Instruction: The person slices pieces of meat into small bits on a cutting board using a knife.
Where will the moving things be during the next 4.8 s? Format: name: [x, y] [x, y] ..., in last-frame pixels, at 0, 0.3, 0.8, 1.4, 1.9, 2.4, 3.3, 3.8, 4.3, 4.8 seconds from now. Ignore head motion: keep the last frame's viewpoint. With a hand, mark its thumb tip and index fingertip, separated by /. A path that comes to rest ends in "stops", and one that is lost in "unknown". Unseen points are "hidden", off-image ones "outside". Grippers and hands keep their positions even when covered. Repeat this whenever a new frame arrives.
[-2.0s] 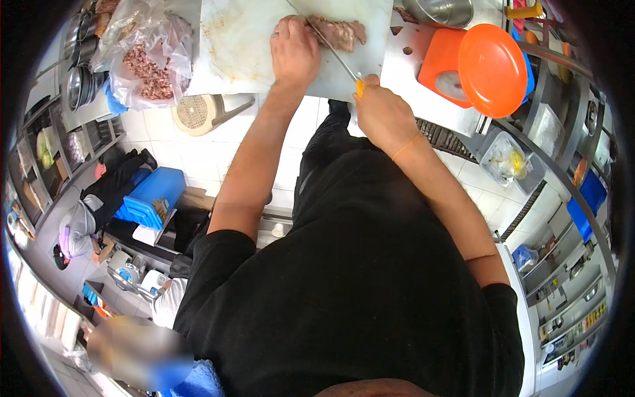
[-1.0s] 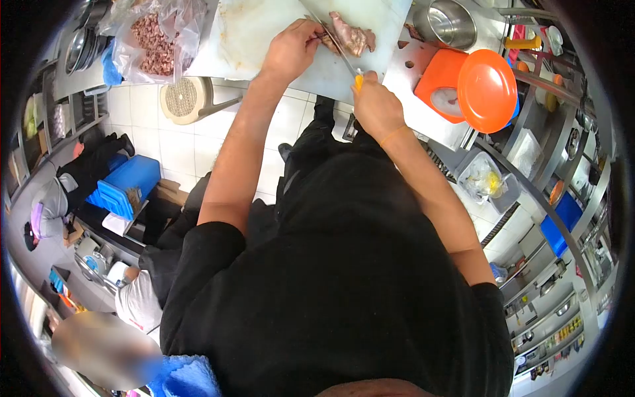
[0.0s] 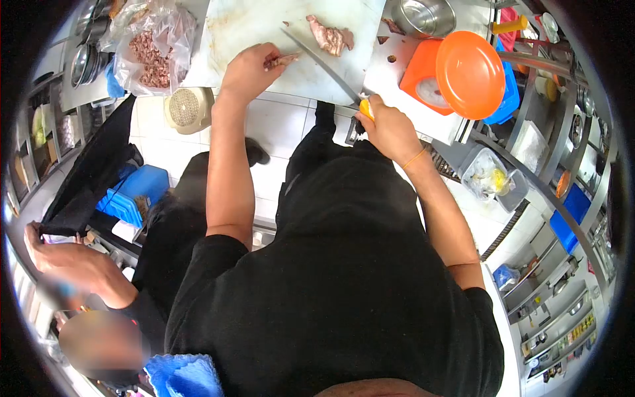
yellow-handled knife: [337, 79] [364, 77] [350, 69] [355, 76] [355, 74] [329, 48] [324, 45] [334, 63] [319, 47] [362, 56]
brownish piece of meat: [283, 61] [312, 40] [317, 43] [320, 51] [321, 49] [320, 49] [319, 46] [319, 47] [320, 44] [313, 38]
left hand: [281, 66]/[277, 56] [315, 49]/[309, 50] [312, 45]/[308, 50] [317, 50]/[310, 40] [316, 49]/[310, 44] [316, 48]/[310, 40] [315, 50]/[308, 41] [312, 49]/[307, 44] [309, 48]/[307, 42] [302, 49]/[304, 33]
right hand: [359, 114]/[376, 107] [380, 111]/[394, 106] [369, 108]/[385, 102] [380, 119]/[394, 114] [380, 115]/[394, 112] [351, 81]/[363, 78] [344, 78]/[358, 74] [355, 102]/[372, 96] [335, 79]/[350, 75] [380, 102]/[398, 96]

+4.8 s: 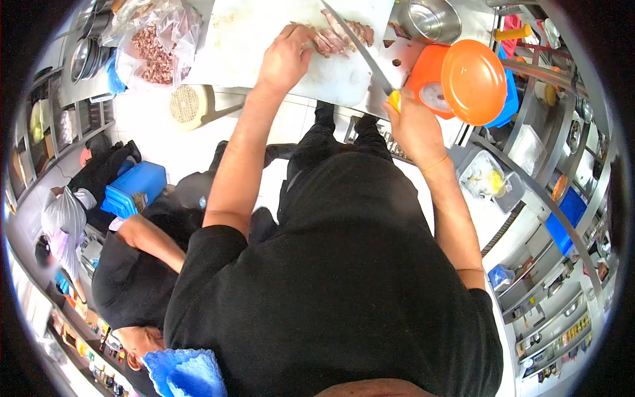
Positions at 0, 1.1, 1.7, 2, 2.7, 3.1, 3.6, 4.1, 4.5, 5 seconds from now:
yellow-handled knife: [369, 60] [391, 93] [371, 67] [356, 59] [327, 30] [331, 41] [325, 41] [328, 36] [327, 50] [326, 43]
brownish piece of meat: [320, 40] [322, 46] [314, 45] [314, 46] [316, 43] [314, 44] [311, 43] [312, 44] [315, 42] [307, 53]
left hand: [309, 50]/[312, 34] [329, 57]/[314, 47] [320, 49]/[317, 35] [321, 48]/[318, 34] [322, 44]/[319, 32] [320, 47]/[318, 36] [315, 47]/[311, 40] [314, 50]/[305, 40] [316, 46]/[311, 40] [309, 62]/[302, 46]
right hand: [386, 106]/[403, 101] [415, 138]/[429, 136] [393, 109]/[408, 101] [379, 97]/[395, 90] [341, 59]/[356, 54] [348, 74]/[364, 68] [341, 74]/[360, 67] [343, 68]/[361, 61] [343, 83]/[360, 77] [344, 73]/[361, 64]

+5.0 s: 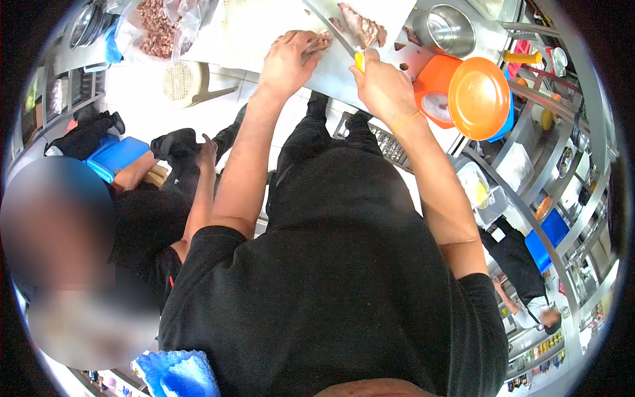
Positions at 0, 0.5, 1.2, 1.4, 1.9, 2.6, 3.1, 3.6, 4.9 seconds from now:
yellow-handled knife: [339, 37] [334, 46] [335, 49] [327, 41] [328, 49] [318, 42] [307, 33] [311, 42] [300, 41]
left hand: [318, 53]/[313, 36] [322, 46]/[320, 36] [317, 49]/[314, 40] [317, 47]/[317, 40] [316, 49]/[312, 42] [309, 49]/[309, 43] [308, 51]/[309, 46] [304, 52]/[306, 48] [297, 52]/[298, 47]
right hand: [353, 70]/[371, 63] [358, 82]/[370, 79] [355, 86]/[370, 82] [348, 76]/[360, 73] [351, 90]/[370, 83] [339, 80]/[358, 73] [325, 69]/[341, 63] [327, 77]/[343, 74] [316, 72]/[333, 67]

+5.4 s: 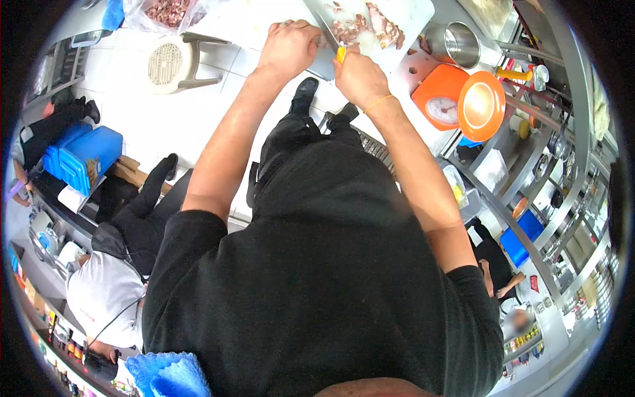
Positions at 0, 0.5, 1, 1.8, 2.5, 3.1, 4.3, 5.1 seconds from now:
yellow-handled knife: [327, 32] [323, 40] [326, 37] [319, 33] [316, 32] [311, 30] [370, 56] [326, 36]
brownish piece of meat: [346, 30] [339, 32] [342, 31] [341, 30] [340, 29] [340, 33] [353, 26] [330, 25]
left hand: [308, 42]/[317, 34] [303, 46]/[309, 35] [315, 46]/[313, 38] [308, 43]/[309, 37] [307, 42]/[307, 38] [306, 42]/[307, 41] [367, 37]/[352, 1] [333, 16]/[336, 5]
right hand: [334, 62]/[352, 59] [331, 71]/[349, 68] [337, 69]/[358, 65] [326, 61]/[345, 59] [321, 59]/[340, 56] [321, 65]/[339, 62] [370, 95]/[380, 97] [313, 83]/[322, 87]

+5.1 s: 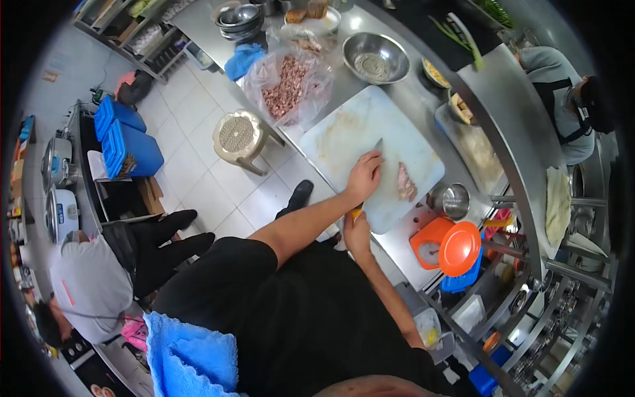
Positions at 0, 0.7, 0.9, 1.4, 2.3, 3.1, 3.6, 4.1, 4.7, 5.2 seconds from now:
yellow-handled knife: [367, 182] [336, 120] [375, 158] [416, 225] [415, 230] [396, 208] [385, 206] [388, 202] [384, 200] [384, 185]
brownish piece of meat: [373, 175] [288, 74] [296, 84] [296, 84] [296, 84] [296, 84] [296, 84] [296, 84] [296, 84] hidden
large pinkish piece of meat: [406, 185] [406, 185] [406, 185] [406, 185] [406, 189] [376, 178] stops
left hand: [377, 169]/[381, 161] [298, 75]/[299, 67] [297, 70]/[300, 60] [348, 111]/[356, 103] [400, 189]/[416, 185] [365, 174]/[378, 167] [374, 188]/[381, 175] [374, 180]/[375, 170] stops
right hand: [347, 212]/[351, 217] [327, 151]/[340, 159] [359, 188]/[370, 199] [397, 251]/[403, 258] [403, 256]/[408, 260] [394, 240]/[402, 241] [385, 237]/[395, 237] [388, 232]/[398, 232] [384, 229]/[394, 229] [383, 206]/[394, 208]

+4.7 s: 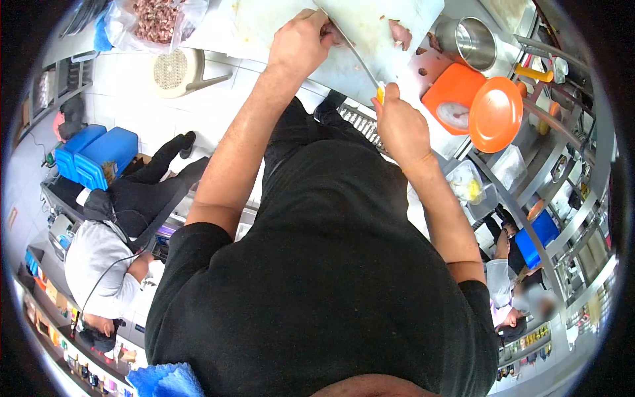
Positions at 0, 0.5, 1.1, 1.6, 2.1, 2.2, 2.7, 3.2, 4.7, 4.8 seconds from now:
yellow-handled knife: [359, 60] [347, 41] [337, 33] [343, 49] [334, 32] [348, 34] [380, 57] [371, 48] [350, 37] [348, 29]
large pinkish piece of meat: [332, 34] [332, 35] [335, 30] [335, 28] [335, 24] [330, 27] [338, 36] stops
left hand: [331, 36]/[326, 25] [327, 36]/[323, 26] [325, 34]/[321, 26] [318, 34]/[318, 28] [319, 31]/[315, 21] [317, 36]/[318, 22] [325, 41]/[340, 25] [350, 44]/[347, 28] [341, 41]/[342, 33] [339, 41]/[340, 35]
right hand: [374, 102]/[391, 99] [359, 73]/[379, 69] [346, 64]/[364, 59] [353, 85]/[373, 80] [343, 61]/[361, 57] [354, 67]/[373, 64] [386, 101]/[403, 100] [377, 85]/[394, 83] [355, 73]/[370, 72] [351, 60]/[367, 59]

